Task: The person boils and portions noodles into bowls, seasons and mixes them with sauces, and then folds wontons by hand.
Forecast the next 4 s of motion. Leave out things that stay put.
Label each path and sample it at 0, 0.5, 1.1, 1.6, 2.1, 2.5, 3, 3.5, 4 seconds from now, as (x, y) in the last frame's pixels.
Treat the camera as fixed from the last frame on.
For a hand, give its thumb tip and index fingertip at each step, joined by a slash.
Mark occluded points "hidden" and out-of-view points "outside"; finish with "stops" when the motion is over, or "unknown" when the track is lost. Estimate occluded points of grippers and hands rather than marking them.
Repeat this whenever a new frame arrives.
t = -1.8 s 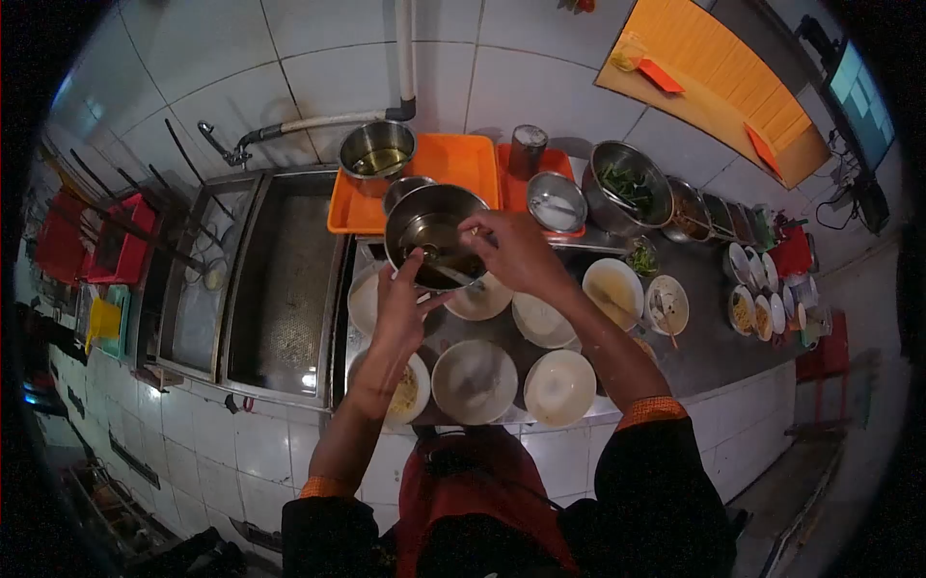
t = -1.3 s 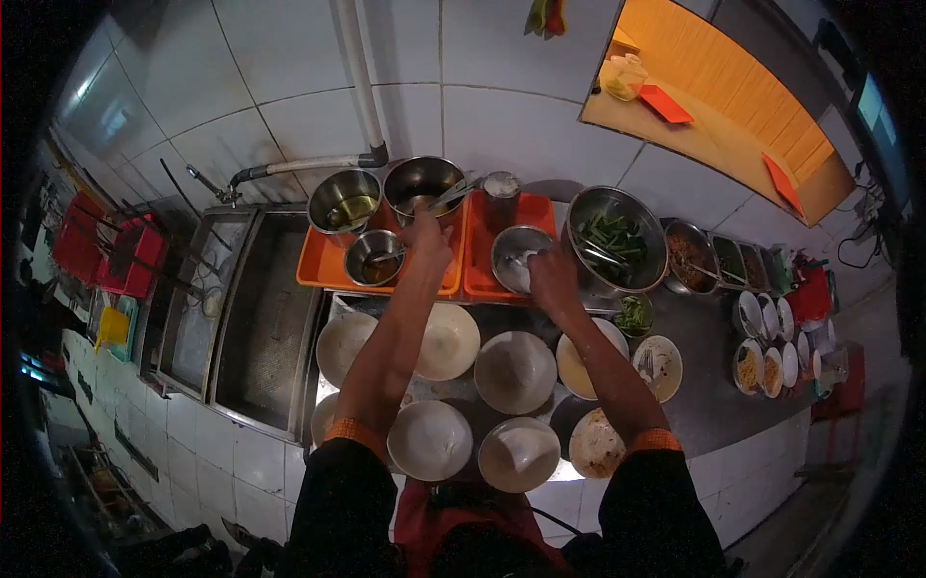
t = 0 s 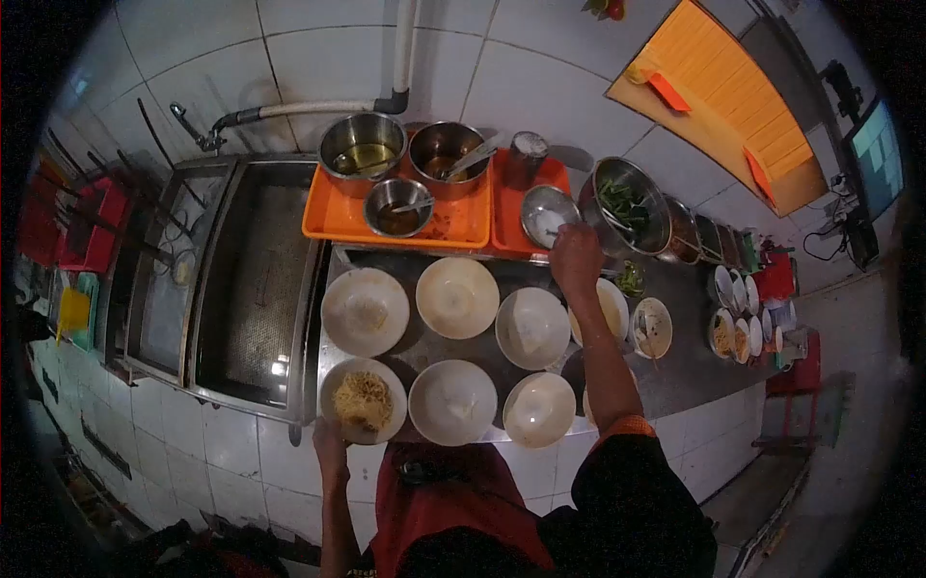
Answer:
steel seasoning shaker: (525, 159) (540, 121) (444, 256) (545, 131) (549, 160) stops
white mixing bowl: (362, 400) (358, 406) (392, 310) (421, 288) (377, 319) (356, 307) (360, 324) (593, 382) (634, 351)
portion of yellow noodles: (362, 400) (359, 404) (411, 298) (426, 288) (387, 321) (377, 305) (363, 323) (509, 362) (577, 338)
small sauce spoon: (409, 207) (409, 207) (409, 207) (409, 207) (399, 208) (394, 244) (414, 211) hidden hidden
metal fork: (599, 325) (599, 325) (599, 325) (599, 325) (599, 325) (599, 325) (599, 325) (613, 315) (632, 323)
left hand: (330, 418)/(330, 410) (346, 426)/(336, 406) (379, 330)/(366, 305) (398, 316)/(390, 293) (363, 352)/(349, 324) (347, 330)/(343, 309) (336, 346)/(339, 328) (508, 384)/(503, 361) (581, 351)/(572, 334)
right hand: (563, 236)/(566, 226) (534, 141)/(568, 116) (400, 284)/(422, 253) (540, 157)/(570, 120) (419, 207)/(411, 198) (407, 241)/(399, 241) (460, 225)/(459, 217) (625, 333)/(627, 331) (645, 324)/(646, 315)

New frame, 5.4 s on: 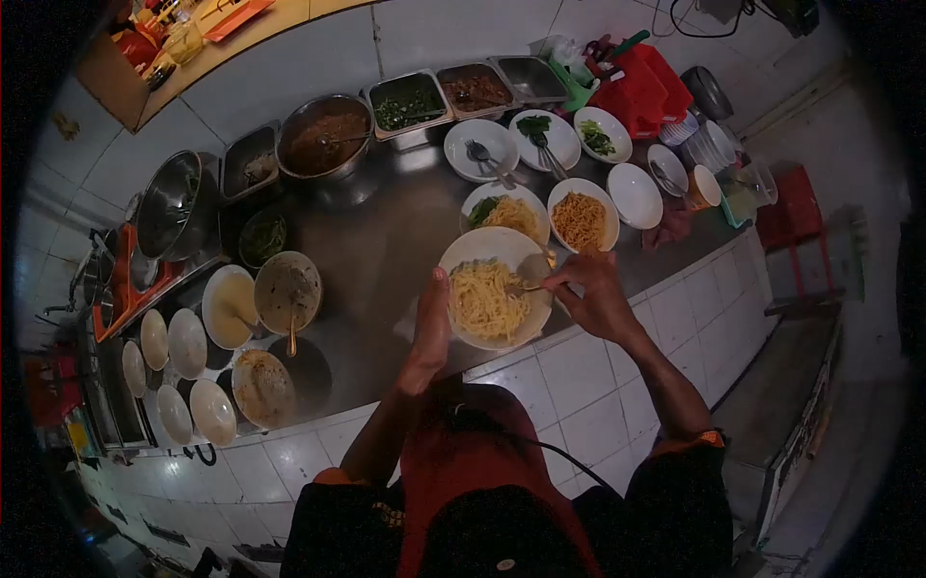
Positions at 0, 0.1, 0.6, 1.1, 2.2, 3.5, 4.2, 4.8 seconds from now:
white mixing bowl: (493, 288) (498, 269) (507, 221) (511, 209) (463, 124) (168, 478) (152, 416) hidden
portion of yellow noodles: (486, 298) (492, 274) (497, 236) (504, 226) (467, 160) (479, 156) stops
metal fork: (524, 288) (536, 257) (545, 215) (536, 198) (502, 124) (270, 308) (289, 315) (289, 315)
left hand: (433, 273)/(460, 264) (439, 257)/(465, 253) (442, 223)/(458, 219) (456, 214)/(462, 216) (424, 136)/(428, 138) (174, 497)/(179, 482) (155, 428)/(165, 425) (465, 432)/(458, 430)
right hand: (560, 288)/(556, 281) (569, 261)/(563, 253) (577, 213)/(567, 199) (569, 189)/(561, 183) (543, 132)/(532, 124) (280, 303)/(270, 301) (298, 405)/(318, 405) (540, 304)/(531, 303)

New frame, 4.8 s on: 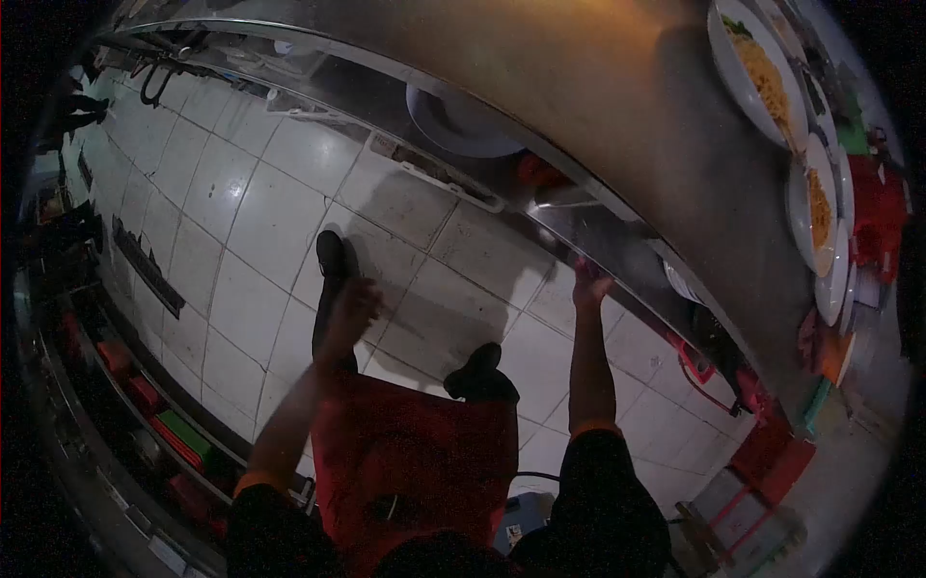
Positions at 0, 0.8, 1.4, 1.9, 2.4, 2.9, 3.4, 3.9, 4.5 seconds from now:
clear plastic container of fried wontons: (567, 231) (553, 265) (554, 260) (554, 260) (554, 260) hidden hidden hidden hidden
fried wonton cracker: hidden hidden (533, 269) (542, 265) (552, 270) (603, 335) hidden (836, 81) hidden
left hand: (372, 293)/(368, 281) (526, 309)/(522, 295) (529, 312)/(525, 300) (541, 309)/(532, 294) (547, 303)/(538, 291) (560, 253)/(563, 247) (419, 382)/(449, 368) (448, 241)/(477, 221) unknown
right hand: (611, 262)/(601, 251) (589, 319)/(599, 325) (531, 261)/(534, 245) (543, 272)/(549, 256) (561, 268)/(561, 259) (587, 360)/(591, 338) (853, 136)/(857, 148) (802, 122)/(807, 136) unknown

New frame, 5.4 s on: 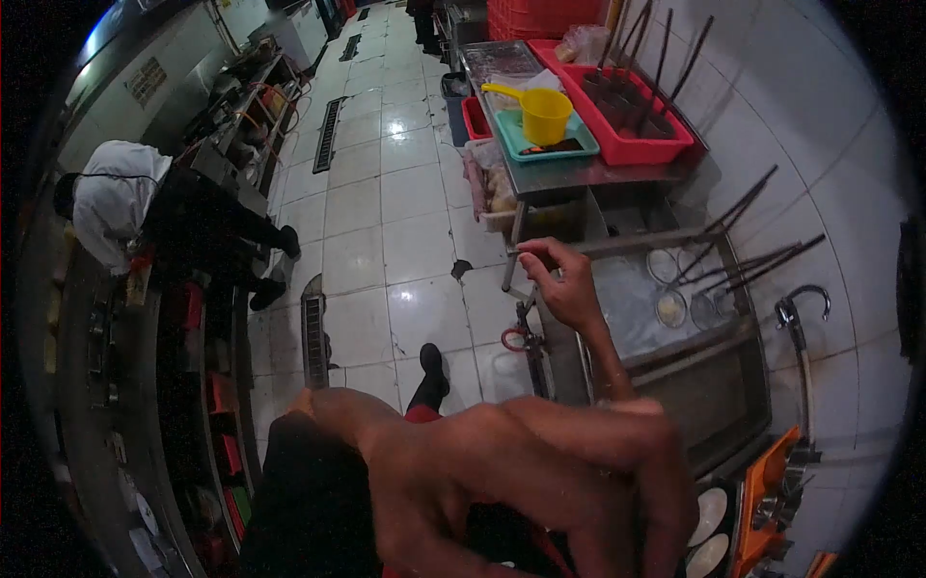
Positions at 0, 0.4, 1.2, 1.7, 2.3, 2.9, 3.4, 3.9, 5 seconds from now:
yellow plastic basket: hidden hidden (60, 181) (71, 219) (73, 216) (78, 293) (90, 316) (90, 313) (198, 129)
handful of yellow wontons: hidden hidden (133, 288) (133, 288) (133, 288) (133, 288) (136, 297) (107, 300) (235, 150)
left hand: outside (264, 20)/(309, 10) (113, 167)/(131, 155) (108, 346)/(113, 362) (99, 288)/(101, 290) (116, 333)/(121, 332) (123, 353)/(131, 354) (126, 341)/(131, 345) (210, 170)/(219, 169)
right hand: (529, 259)/(527, 251) (439, 169)/(438, 176) (131, 255)/(130, 262) (70, 214)/(72, 212) (83, 212)/(85, 211) (109, 284)/(103, 279) (136, 301)/(130, 301) (103, 302)/(100, 306) (230, 147)/(224, 151)

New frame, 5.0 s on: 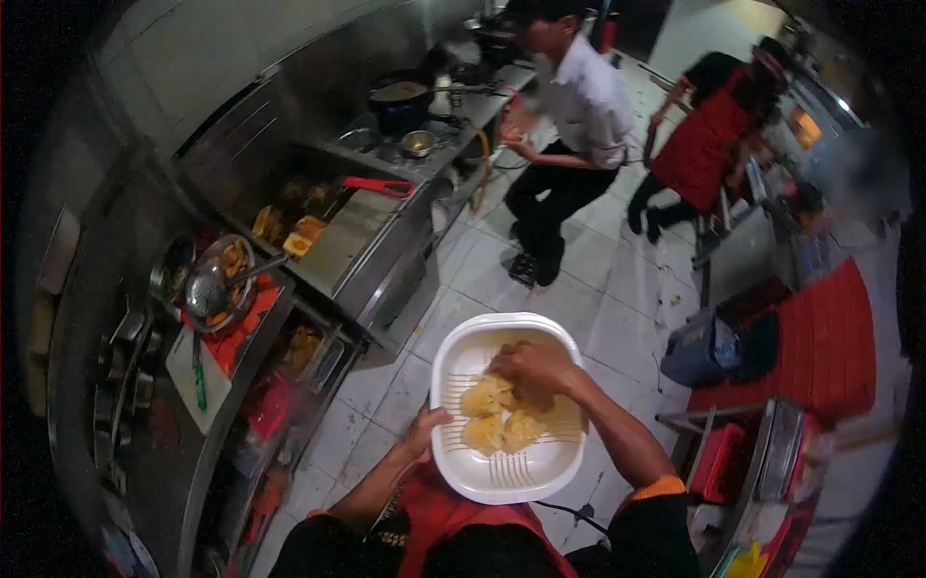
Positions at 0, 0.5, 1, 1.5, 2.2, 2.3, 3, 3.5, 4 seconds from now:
yellow plastic basket: (508, 407) (628, 184) (659, 102) (626, 45) (576, 7) (578, 4) hidden hidden hidden
handful of yellow wontons: (514, 387) (615, 197) (672, 93) (643, 48) (617, 27) (607, 27) (666, 95) (725, 205) (534, 457)
left hand: (449, 419)/(462, 401) (574, 230)/(569, 222) (633, 131)/(631, 138) (613, 57)/(609, 59) (571, 12)/(568, 15) (582, 14)/(580, 19) (668, 94)/(662, 90) (737, 211)/(729, 209) (544, 481)/(528, 471)
right hand: (515, 389)/(492, 371) (624, 193)/(613, 182) (676, 91)/(664, 82) (647, 41)/(641, 44) (619, 23)/(615, 23) (610, 24)/(606, 23) (685, 34)/(696, 48) (700, 55)/(739, 79) (452, 310)/(422, 362)

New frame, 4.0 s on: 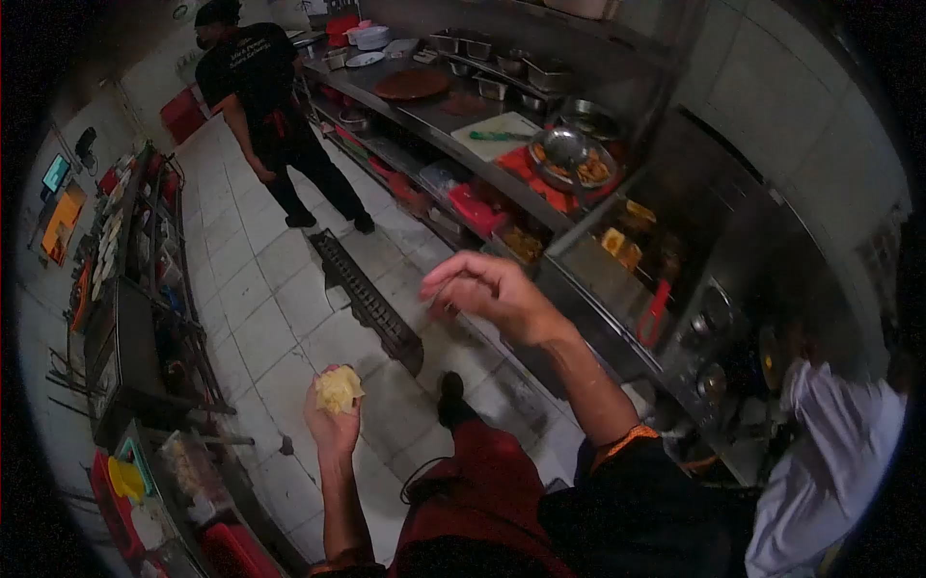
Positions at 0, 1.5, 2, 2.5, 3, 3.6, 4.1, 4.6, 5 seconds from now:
handful of yellow wontons: (339, 389) (476, 112) (494, 109) (498, 106) (494, 107) (511, 108) (513, 110) (513, 111) (498, 114)
long steel knife: hidden (482, 114) (491, 120) (497, 132) (506, 120) (505, 116) (504, 127) (504, 138) (509, 127)
left hand: (313, 384)/(329, 374) (474, 105)/(481, 107) (495, 99)/(500, 105) (497, 92)/(505, 104) (494, 104)/(501, 110) (505, 99)/(514, 104) (509, 102)/(518, 109) (508, 102)/(519, 108) (490, 105)/(505, 113)
right hand: (470, 301)/(435, 272) (476, 125)/(480, 128) (485, 131)/(490, 133) (491, 140)/(498, 143) (514, 130)/(519, 131) (494, 127)/(498, 130) (494, 134)/(498, 140) (496, 145)/(500, 149) (491, 134)/(498, 136)

